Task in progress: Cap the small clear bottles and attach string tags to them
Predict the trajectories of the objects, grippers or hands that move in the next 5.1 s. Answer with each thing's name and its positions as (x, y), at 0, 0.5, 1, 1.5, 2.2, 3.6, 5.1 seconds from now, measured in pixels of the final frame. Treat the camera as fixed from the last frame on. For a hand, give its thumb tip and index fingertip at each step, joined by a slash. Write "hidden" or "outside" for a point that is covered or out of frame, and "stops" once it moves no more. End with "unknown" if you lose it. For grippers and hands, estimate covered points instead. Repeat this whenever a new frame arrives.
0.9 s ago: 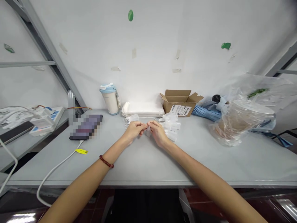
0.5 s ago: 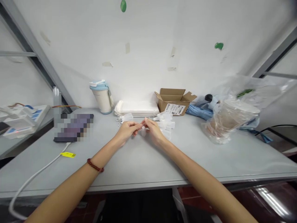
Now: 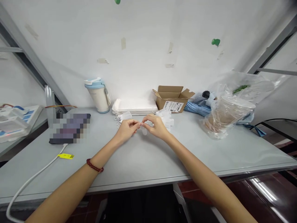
small clear bottle: (144, 130) (145, 130) (145, 130) (144, 129) (124, 117) hidden hidden
small clear bottle: hidden hidden hidden hidden (157, 117) (144, 120) (142, 121)
left hand: (143, 123)/(141, 126) (146, 125)/(145, 127) (146, 125)/(144, 127) (146, 129)/(143, 128) (126, 120)/(125, 120) (133, 116)/(134, 117) (134, 118)/(132, 122)
right hand: (142, 123)/(143, 125) (147, 124)/(146, 127) (148, 124)/(146, 127) (145, 125)/(144, 127) (159, 119)/(155, 118) (145, 120)/(142, 119) (143, 119)/(141, 119)

